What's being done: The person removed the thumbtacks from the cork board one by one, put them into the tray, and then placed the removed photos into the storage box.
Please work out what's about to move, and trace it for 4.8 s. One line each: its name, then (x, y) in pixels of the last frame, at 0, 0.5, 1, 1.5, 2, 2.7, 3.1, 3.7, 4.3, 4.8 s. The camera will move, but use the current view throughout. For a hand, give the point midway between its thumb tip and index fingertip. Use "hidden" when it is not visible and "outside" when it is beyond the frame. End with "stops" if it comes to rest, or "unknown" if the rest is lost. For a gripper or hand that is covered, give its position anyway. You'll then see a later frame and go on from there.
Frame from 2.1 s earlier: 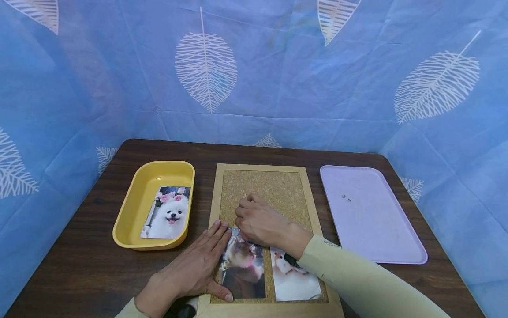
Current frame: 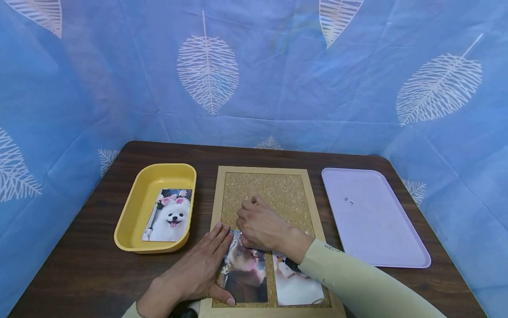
metal thumbtack: (241, 233) (241, 233) (242, 233) (242, 233) (242, 233) (262, 215) hidden hidden hidden hidden
right hand: (249, 230) (250, 230) (250, 230) (250, 230) (250, 229) (272, 213) (322, 202) (356, 211) (358, 208) (343, 203)

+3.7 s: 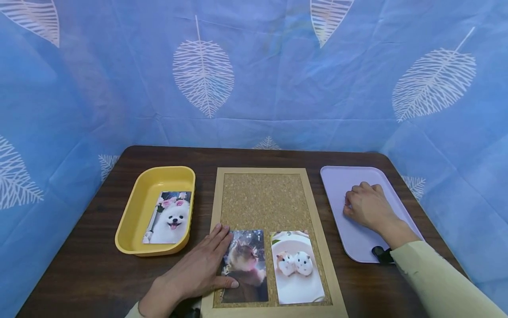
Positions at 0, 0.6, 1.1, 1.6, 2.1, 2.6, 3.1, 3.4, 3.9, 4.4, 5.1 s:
dark animal photo: (245, 265) (245, 265) (245, 265) (245, 265) (245, 265) (245, 265) (244, 265) (244, 264) (243, 265) (243, 263) (239, 249)
right hand: (355, 208) (356, 205) (341, 201) (302, 216) (267, 251) stops

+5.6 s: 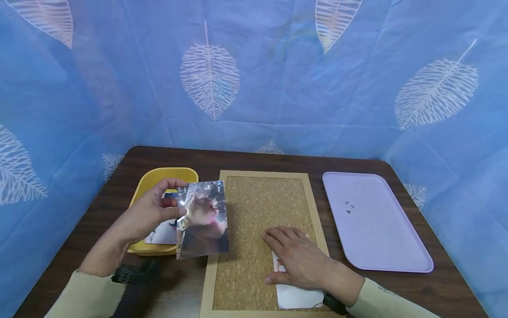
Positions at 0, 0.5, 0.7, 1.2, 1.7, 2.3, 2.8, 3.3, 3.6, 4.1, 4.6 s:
dark animal photo: (202, 218) (153, 197) (154, 202) (167, 210) (167, 212) (171, 217) stops
left hand: (192, 197) (148, 180) (151, 184) (164, 191) (164, 194) (171, 200) (172, 204) (170, 205) (170, 205) (171, 195) (229, 223)

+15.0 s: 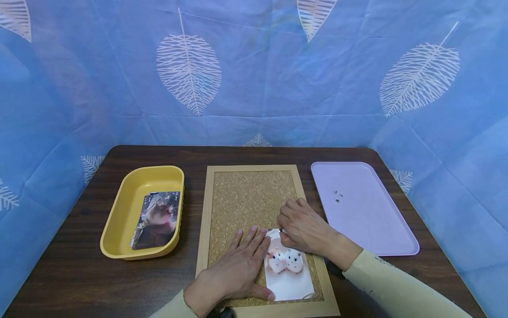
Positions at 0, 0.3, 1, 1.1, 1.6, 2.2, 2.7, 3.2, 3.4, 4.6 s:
metal thumbtack: (281, 231) (281, 231) (281, 231) (281, 231) (281, 231) (281, 230) (281, 231) (281, 226) (290, 218) hidden
right hand: (290, 229) (290, 229) (291, 229) (291, 229) (291, 230) (291, 230) (291, 230) (292, 225) (300, 218) (351, 206)

